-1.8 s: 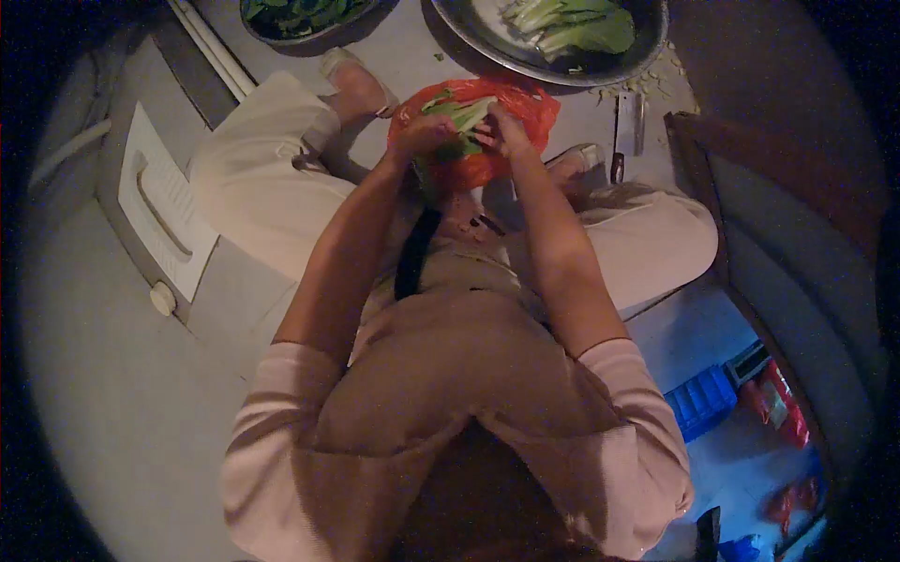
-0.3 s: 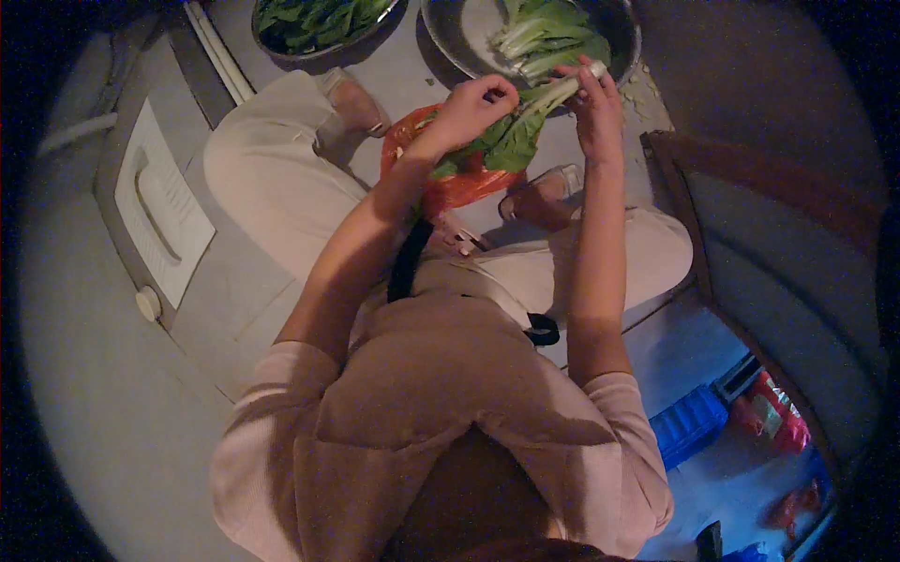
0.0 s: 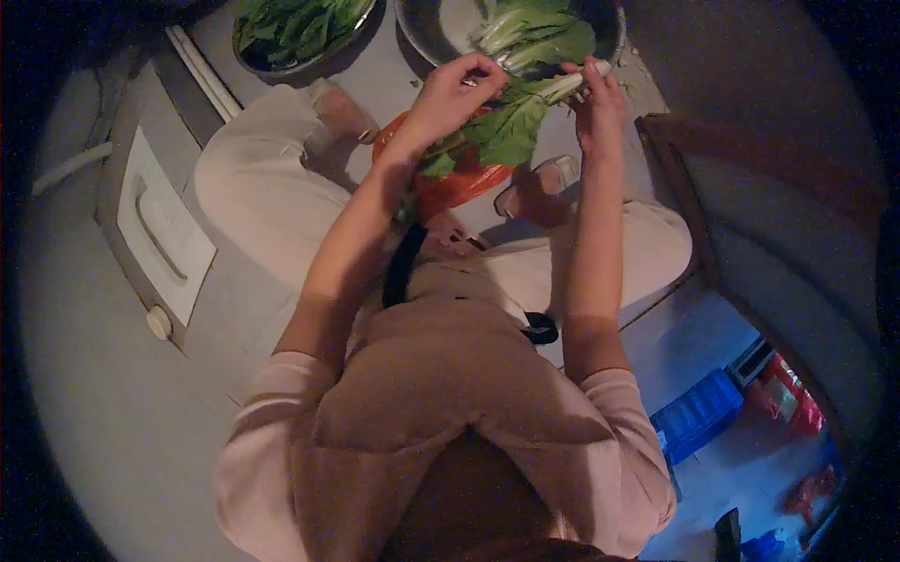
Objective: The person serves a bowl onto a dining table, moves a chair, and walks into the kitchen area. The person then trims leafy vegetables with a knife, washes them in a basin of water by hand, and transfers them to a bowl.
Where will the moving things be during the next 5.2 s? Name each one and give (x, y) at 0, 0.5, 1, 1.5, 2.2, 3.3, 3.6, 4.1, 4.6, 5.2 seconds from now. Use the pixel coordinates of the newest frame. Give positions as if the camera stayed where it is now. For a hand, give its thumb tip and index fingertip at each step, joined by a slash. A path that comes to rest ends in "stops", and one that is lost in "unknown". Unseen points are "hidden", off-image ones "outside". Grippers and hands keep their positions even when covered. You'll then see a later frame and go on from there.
bunch of bok choy: (523, 112) (539, 114) (539, 99) (502, 151) (472, 170) (474, 181) (473, 148) (466, 152) (470, 156) (517, 138)
red plastic bag: (447, 171) (447, 171) (447, 171) (447, 171) (441, 148) (434, 155) (428, 151) (430, 141) stops
left hand: (502, 81)/(505, 78) (538, 92)/(541, 79) (483, 54)/(480, 51) (537, 84)/(533, 80) (403, 154)/(384, 150) (375, 141)/(357, 152) (404, 104)/(406, 119) (422, 73)/(431, 78) (495, 105)/(492, 80) (478, 140)/(476, 122)
right hand: (594, 66)/(586, 59) (583, 70)/(587, 75) (602, 76)/(599, 79) (528, 111)/(528, 113) (483, 119)/(476, 120) (477, 133)/(476, 131) (474, 102)/(474, 93) (469, 128)/(464, 113) (499, 88)/(495, 89) (540, 96)/(543, 99)

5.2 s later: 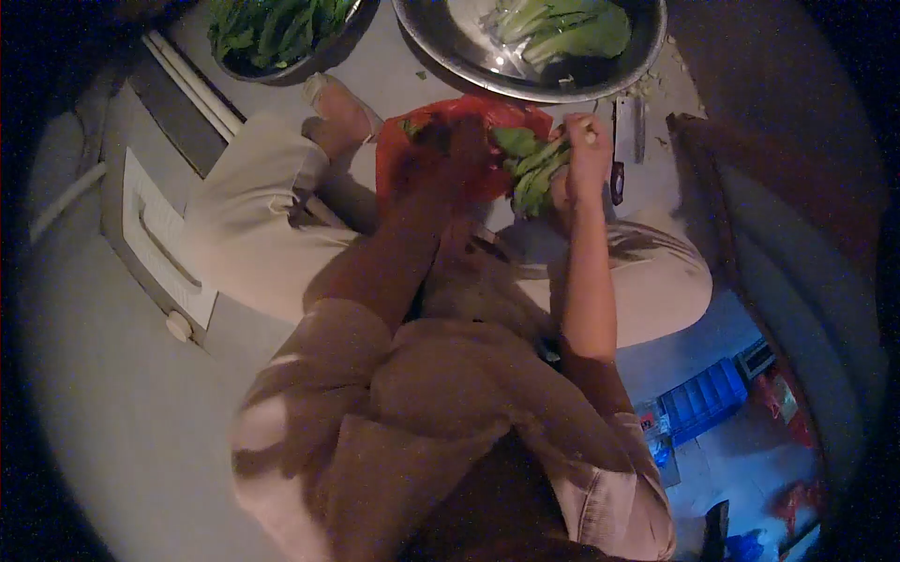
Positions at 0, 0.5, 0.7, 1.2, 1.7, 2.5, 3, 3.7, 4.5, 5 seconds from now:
cleaver with a dark handle: (626, 143) (626, 143) (626, 143) (626, 143) (626, 143) (626, 143) (634, 126) (660, 115) (644, 106) (667, 68)
bunch of bok choy: (540, 166) (510, 192) (521, 188) (523, 167) (570, 201) (652, 125) (608, 78) (600, 78) (611, 82) (610, 76)
left hand: (496, 148)/(495, 127) (495, 138)/(493, 118) (491, 153)/(491, 132) (527, 155)/(540, 102) (592, 173)/(632, 118) (666, 137)/(705, 67) (627, 96)/(645, 65) (629, 93)/(628, 59) (640, 98)/(642, 70) (642, 99)/(645, 72)
right hand: (569, 118)/(571, 120) (494, 135)/(500, 125) (520, 129)/(527, 117) (555, 119)/(552, 122) (657, 153)/(633, 130) (800, 147)/(800, 130) (623, 164)/(635, 162) (650, 156)/(655, 144) (629, 142)/(635, 134) (652, 99)/(655, 102)

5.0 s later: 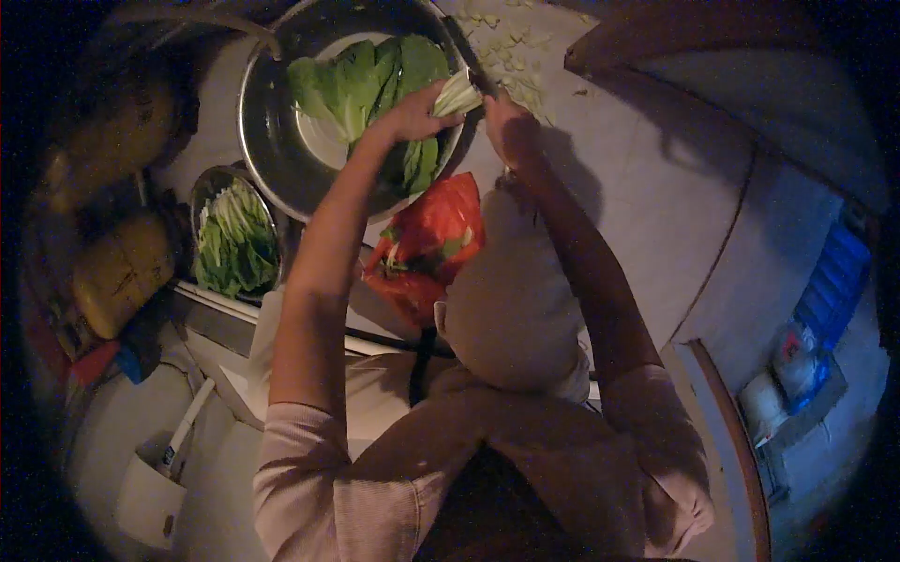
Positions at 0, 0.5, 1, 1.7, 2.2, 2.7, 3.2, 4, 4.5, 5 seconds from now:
cleaver with a dark handle: (468, 59) (554, 128) (535, 136) (535, 136) (535, 136) (535, 136) (535, 136) (535, 136) (546, 128) (555, 126)
bunch of bok choy: (426, 133) (295, 154) (379, 199) (334, 128) (362, 117) (367, 127) (362, 140) (378, 125) (340, 127) (350, 124)
left hand: (465, 122)/(457, 86) (307, 134)/(284, 95) (402, 177)/(389, 131) (327, 140)/(348, 131) (355, 130)/(357, 128) (329, 121)/(315, 124) (315, 102)/(325, 97) (370, 64)/(375, 63) (405, 62)/(408, 58) (448, 67)/(446, 66)
right hand: (483, 103)/(496, 97) (553, 171)/(568, 150) (415, 146)/(401, 116) (319, 77)/(312, 63) (335, 123)/(350, 104) (358, 80)/(366, 89) (346, 89)/(351, 85) (368, 71)/(366, 65) (542, 121)/(556, 105) (552, 163)/(577, 145)

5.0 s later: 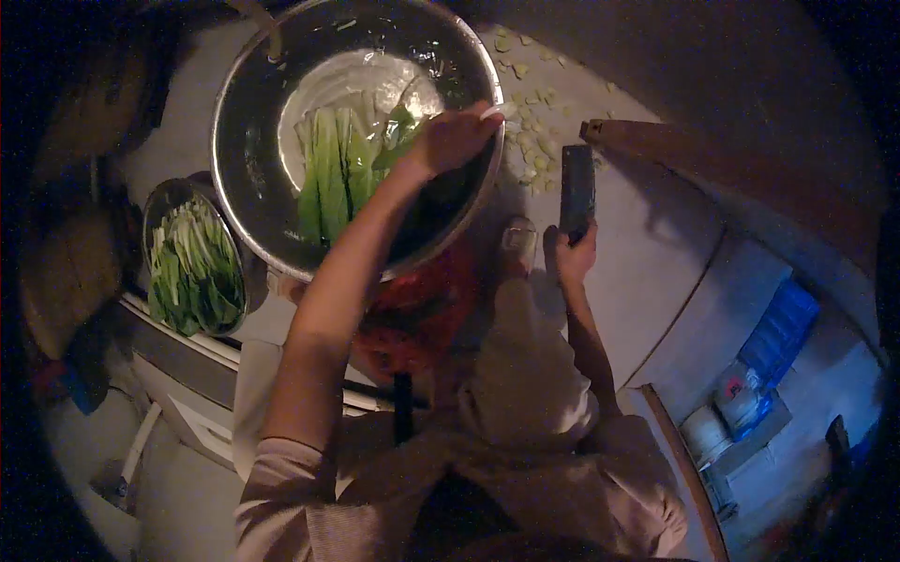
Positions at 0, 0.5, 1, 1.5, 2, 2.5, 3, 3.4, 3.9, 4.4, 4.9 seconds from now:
cleaver with a dark handle: (577, 194) (535, 154) (528, 154) (522, 111) (545, 184) (397, 174) stops
bunch of bok choy: (359, 166) (357, 163) (350, 167) (343, 159) (334, 161) (349, 159) (319, 171) (331, 172) (338, 174) (353, 177) (354, 179)
left hand: (497, 118)/(489, 113) (491, 124)/(479, 122) (497, 125)/(485, 120) (486, 120)/(478, 120) (286, 109)/(268, 107) (317, 116)/(301, 128) (268, 140)/(292, 121) (274, 134)/(295, 115) (297, 126)/(311, 120) (315, 136)/(313, 124) (299, 142)/(306, 125)
right hand: (567, 233)/(597, 218) (554, 210)/(555, 208) (546, 211)/(547, 203) (530, 173)/(534, 171) (550, 212)/(567, 202) (325, 116)/(349, 94) (288, 168)/(283, 136) (298, 160)/(293, 140) (310, 115)/(311, 120) (327, 125)/(326, 113) (334, 125)/(335, 114)

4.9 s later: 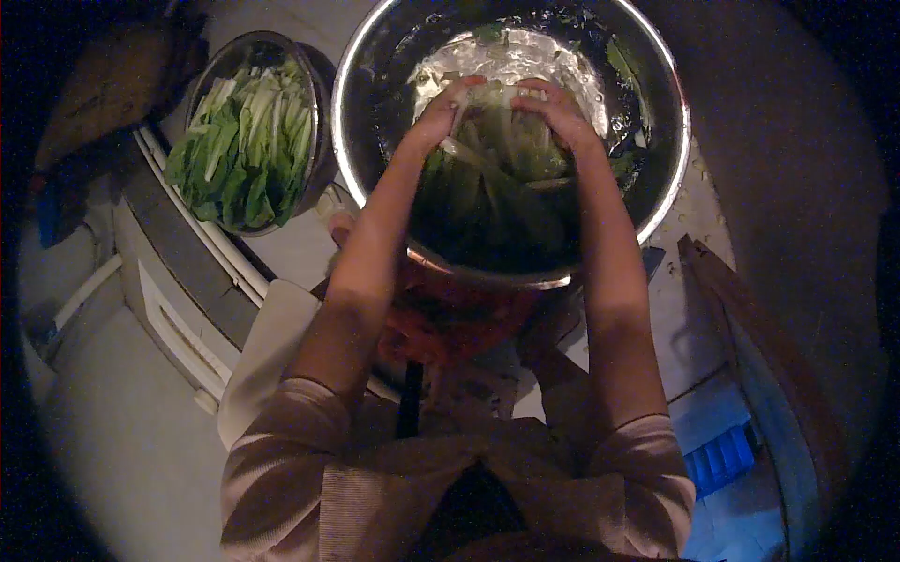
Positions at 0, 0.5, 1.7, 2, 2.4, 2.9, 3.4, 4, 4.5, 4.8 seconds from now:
bunch of bok choy: (498, 169) (501, 165) (517, 156) (511, 159) (508, 133) (494, 146) (507, 128) hidden (483, 140) (498, 136)
left hand: (469, 93)/(485, 81) (453, 131)/(426, 130) (474, 120)/(448, 106) (501, 129)/(497, 121) (504, 163)/(437, 78) (481, 133)/(446, 93) (481, 92)/(462, 82) unknown
right hand: (514, 102)/(515, 90) (524, 143)/(555, 92) (563, 114)/(575, 110) (531, 138)/(535, 117) (517, 173)/(544, 101) (494, 143)/(507, 114) (517, 106)/(517, 102) unknown

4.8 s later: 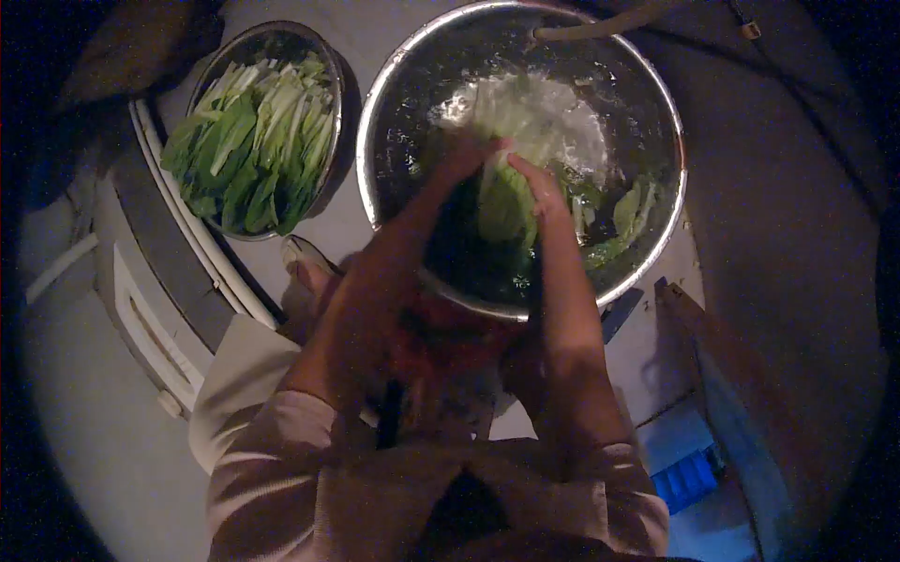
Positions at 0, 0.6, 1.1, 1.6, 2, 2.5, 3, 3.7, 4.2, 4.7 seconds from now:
bunch of bok choy: (503, 176) (611, 109) (793, 399) (139, 181) (239, 152) (237, 154) (243, 164) stops
left hand: (503, 152)/(486, 139) (659, 152)/(599, 35) unknown
right hand: (513, 156)/(508, 159) (678, 204)/(704, 109) unknown

